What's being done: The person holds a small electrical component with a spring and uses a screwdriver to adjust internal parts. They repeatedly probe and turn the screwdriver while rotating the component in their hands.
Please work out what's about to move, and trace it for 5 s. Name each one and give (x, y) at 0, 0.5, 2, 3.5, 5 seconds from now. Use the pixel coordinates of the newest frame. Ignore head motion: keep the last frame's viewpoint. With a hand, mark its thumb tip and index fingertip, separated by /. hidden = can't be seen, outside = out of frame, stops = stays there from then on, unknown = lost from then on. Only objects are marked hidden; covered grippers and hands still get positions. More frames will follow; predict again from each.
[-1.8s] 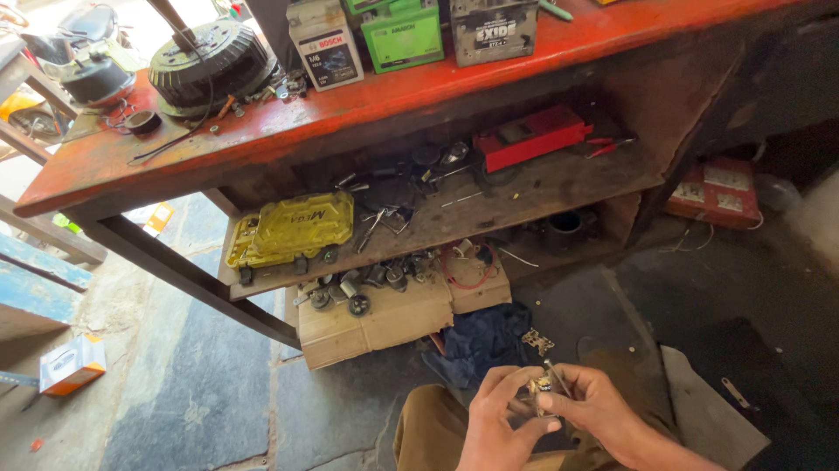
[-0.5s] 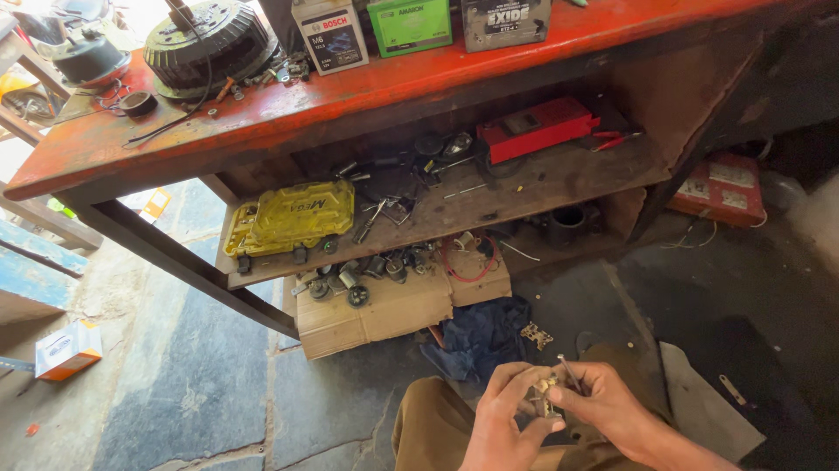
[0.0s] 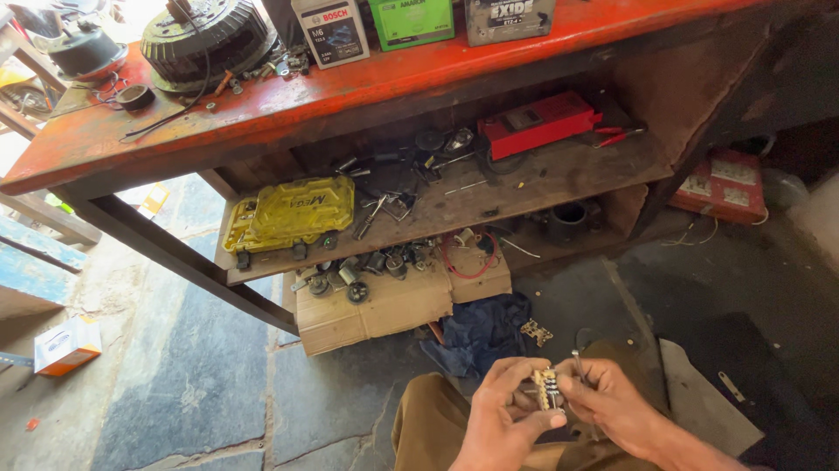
thin metal rod tool: (582, 386) (570, 394) (578, 406) (580, 400) (582, 395)
right hand: (561, 379)/(557, 390) (553, 383)/(543, 398) (549, 392)/(541, 396) (552, 389)/(549, 389) (560, 373)/(550, 386)

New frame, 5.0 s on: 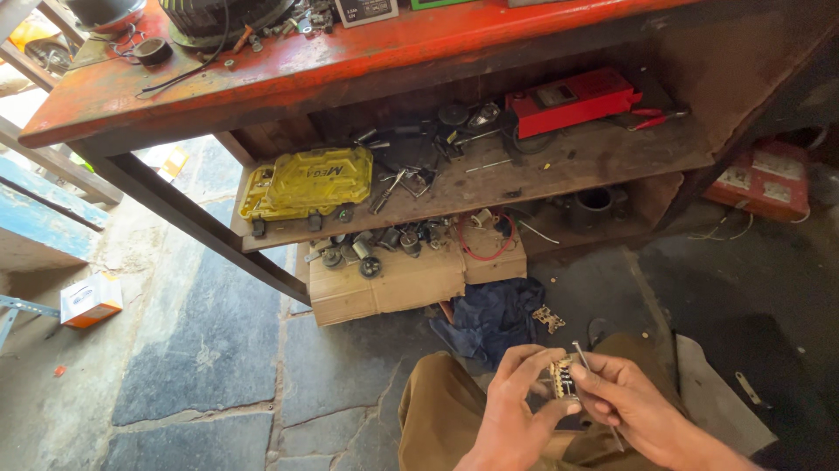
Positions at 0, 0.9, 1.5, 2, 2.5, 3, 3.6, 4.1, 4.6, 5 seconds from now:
left hand: (570, 408)/(560, 355) (572, 410)/(563, 359) (575, 415)/(567, 359) (572, 411)/(564, 356) (574, 406)/(552, 345) (565, 398)/(552, 346) (566, 407)/(556, 350) (562, 404)/(555, 350) (564, 402)/(545, 347) (559, 403)/(546, 350)

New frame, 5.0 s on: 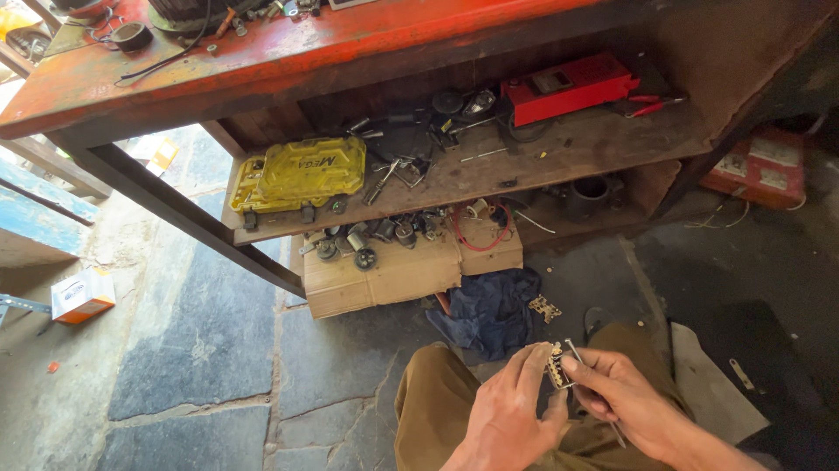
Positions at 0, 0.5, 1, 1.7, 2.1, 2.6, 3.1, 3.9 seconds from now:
small counter mechanism with numbered wheels and gears: (558, 366) (555, 339) (548, 335) (543, 336) (538, 325) stops
thin metal rod tool: (596, 391) (575, 335) (579, 330) (586, 344) (584, 347) (583, 340) (593, 337) (595, 345)
left hand: (556, 397)/(544, 345) (554, 372)/(536, 320) (543, 349)/(535, 315) (543, 348)/(538, 319) (516, 326)/(529, 317) (516, 326)/(525, 318) (519, 325)/(526, 314) (524, 326)/(524, 302)
right hand: (569, 363)/(562, 382) (567, 342)/(549, 343) (562, 341)/(551, 342) (557, 343)/(551, 343) (569, 324)/(548, 335) (555, 336)/(551, 338) (557, 346)/(557, 328) (557, 351)/(562, 337)

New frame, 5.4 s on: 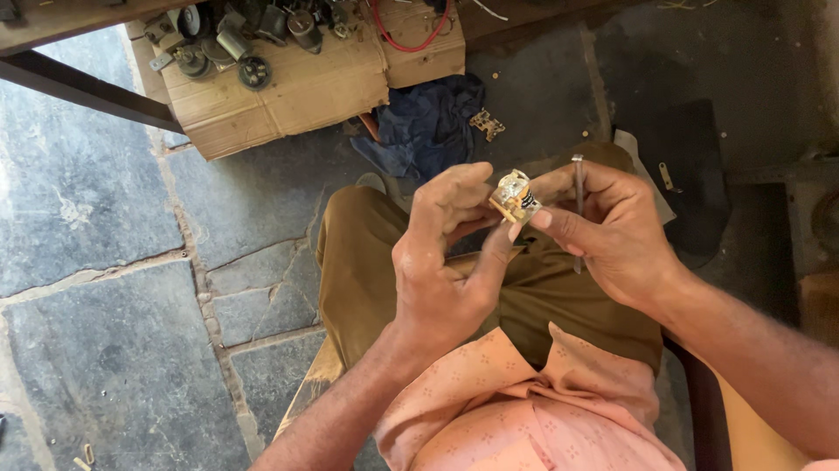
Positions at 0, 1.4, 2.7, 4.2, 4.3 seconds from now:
small counter mechanism with numbered wheels and gears: (515, 199) (498, 196) (511, 201) stops
thin metal rod tool: (578, 212) (582, 211) (588, 195) (601, 188) (602, 188)
left hand: (513, 224)/(478, 167) (486, 204)/(485, 165) (474, 192)/(479, 184) (463, 186)/(476, 188) (463, 186)/(476, 188)
right hand: (540, 216)/(534, 197) (529, 228)/(530, 208) (543, 215)/(541, 183) (546, 208)/(548, 175) (547, 208)/(549, 176)

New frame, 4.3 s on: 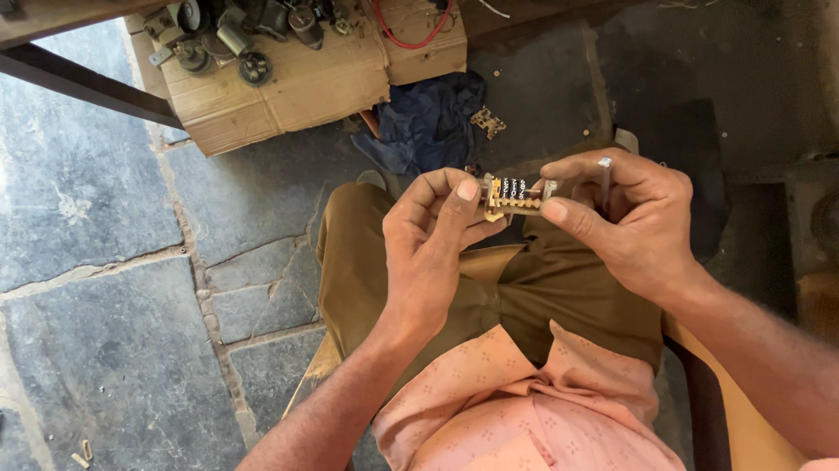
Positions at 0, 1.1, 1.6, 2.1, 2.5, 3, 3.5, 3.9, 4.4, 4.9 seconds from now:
small counter mechanism with numbered wheels and gears: (516, 196) (517, 196) (518, 196) (522, 196) (524, 196) (524, 195) (525, 195) (525, 198) (534, 195) (527, 196)
left hand: (466, 184)/(479, 186) (472, 183)/(482, 187) (475, 187)/(481, 182) (485, 192)/(488, 181) (484, 191)/(488, 180) (485, 193)/(484, 186) (489, 197)/(487, 187) (488, 191)/(487, 176) (501, 195)/(494, 185) (498, 196)/(491, 180)
right hand: (550, 207)/(552, 175) (549, 209)/(550, 178) (548, 209)/(551, 176) (550, 208)/(553, 179) (551, 207)/(556, 180) (550, 206)/(555, 180) (552, 208)/(554, 183) (550, 222)/(550, 194) (560, 214)/(566, 190) (557, 219)/(563, 203)

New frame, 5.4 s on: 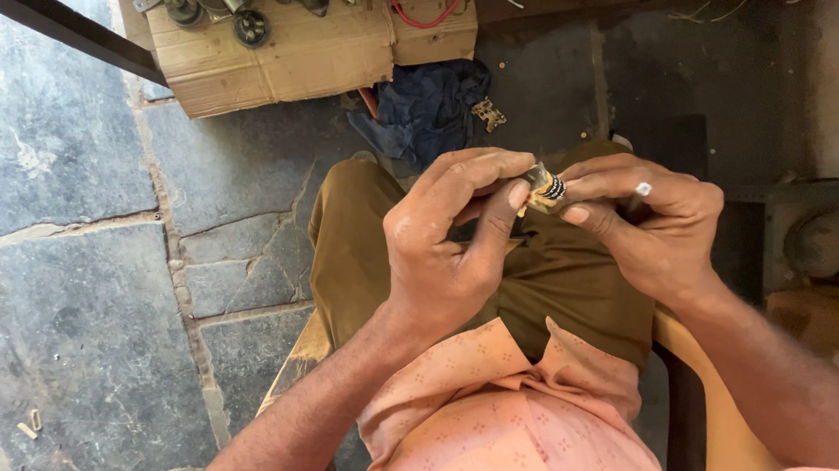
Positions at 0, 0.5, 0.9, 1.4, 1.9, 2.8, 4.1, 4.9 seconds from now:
small counter mechanism with numbered wheels and gears: (547, 190) (543, 194) (547, 187) (557, 191) (560, 198) (543, 186) (552, 208) (551, 210)
left hand: (518, 186)/(519, 166) (516, 188)/(519, 167) (539, 207)/(529, 165) (554, 223)/(544, 151) (556, 225)/(553, 161) (557, 225)/(516, 160) (555, 226)/(536, 189) (552, 227)/(537, 185)

